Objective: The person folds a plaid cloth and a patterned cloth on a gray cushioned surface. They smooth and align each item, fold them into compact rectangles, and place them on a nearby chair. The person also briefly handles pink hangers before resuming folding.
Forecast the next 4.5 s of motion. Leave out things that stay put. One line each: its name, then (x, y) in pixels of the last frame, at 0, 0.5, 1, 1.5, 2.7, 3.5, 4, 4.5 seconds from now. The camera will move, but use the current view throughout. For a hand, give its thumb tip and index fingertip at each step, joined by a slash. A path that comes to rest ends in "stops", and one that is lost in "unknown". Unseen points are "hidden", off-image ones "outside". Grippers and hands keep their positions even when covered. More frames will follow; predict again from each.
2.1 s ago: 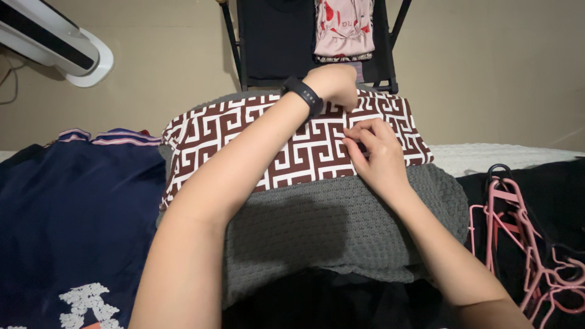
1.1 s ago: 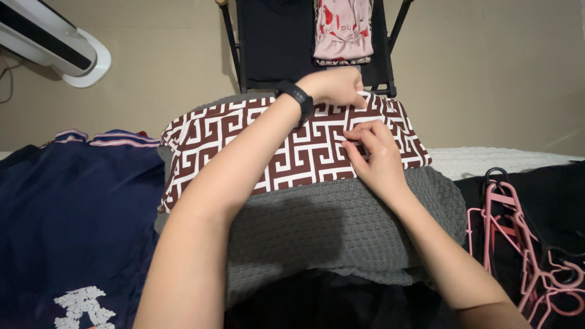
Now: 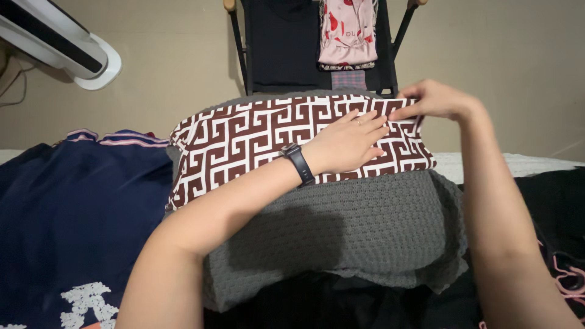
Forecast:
brown and white geometric patterned top: (297, 135) (291, 138) (294, 145) (287, 148) (305, 140) (404, 176) (407, 179) (410, 183)
left hand: (380, 152)/(386, 128) (373, 151)/(371, 120) (250, 107)/(246, 106) (238, 103)/(224, 103) (196, 192)/(210, 160) (283, 229)/(294, 205) (210, 210)/(209, 176) (226, 135)/(224, 117)
right hand: (396, 118)/(398, 112) (396, 112)/(404, 92) (314, 148)/(306, 111) (296, 166)/(286, 124) (415, 126)/(408, 98) unknown

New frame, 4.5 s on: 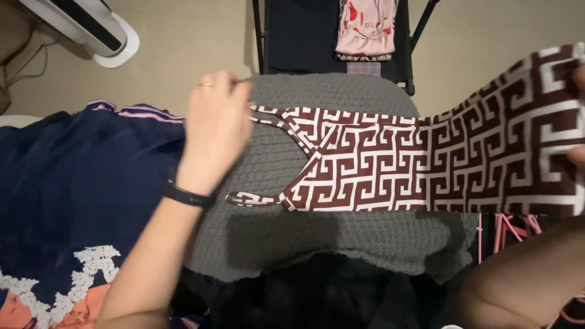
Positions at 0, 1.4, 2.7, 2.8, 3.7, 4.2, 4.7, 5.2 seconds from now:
brown and white geometric patterned top: (425, 164) (355, 146) (314, 159) (314, 159) (314, 159) (304, 159) (311, 154) (313, 154)
left hand: (245, 104)/(246, 86) (295, 136)/(311, 131) (215, 135)/(198, 106) (264, 150)/(257, 119) (280, 134)/(257, 103) (238, 101)/(226, 120) (226, 86)/(218, 99) (233, 190)/(222, 199)
right hand: (545, 143)/(572, 71) (309, 193)/(311, 125) (338, 162)/(354, 123) (344, 153)/(357, 117) (331, 160)/(372, 116) (293, 156)/(297, 114) (274, 181)/(276, 125) (272, 188)/(277, 124)

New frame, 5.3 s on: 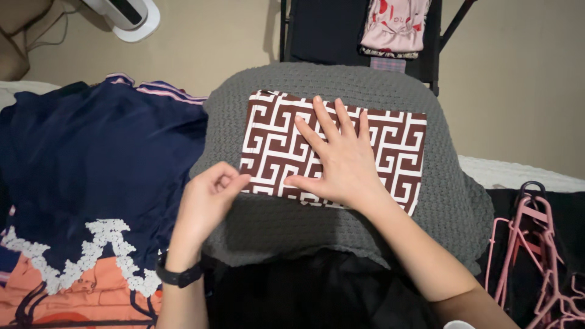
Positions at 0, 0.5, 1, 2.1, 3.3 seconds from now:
brown and white geometric patterned top: (331, 153) (331, 154) (332, 156) (332, 156) (426, 110)
left hand: (248, 177)/(241, 185) (244, 192)/(237, 198) (299, 151)/(302, 118) (270, 127)/(243, 98) (430, 92)/(436, 66)
right hand: (287, 184)/(299, 118) (285, 196)/(301, 119) (335, 148)/(354, 103) (399, 162)/(445, 127) (343, 240)/(332, 234)

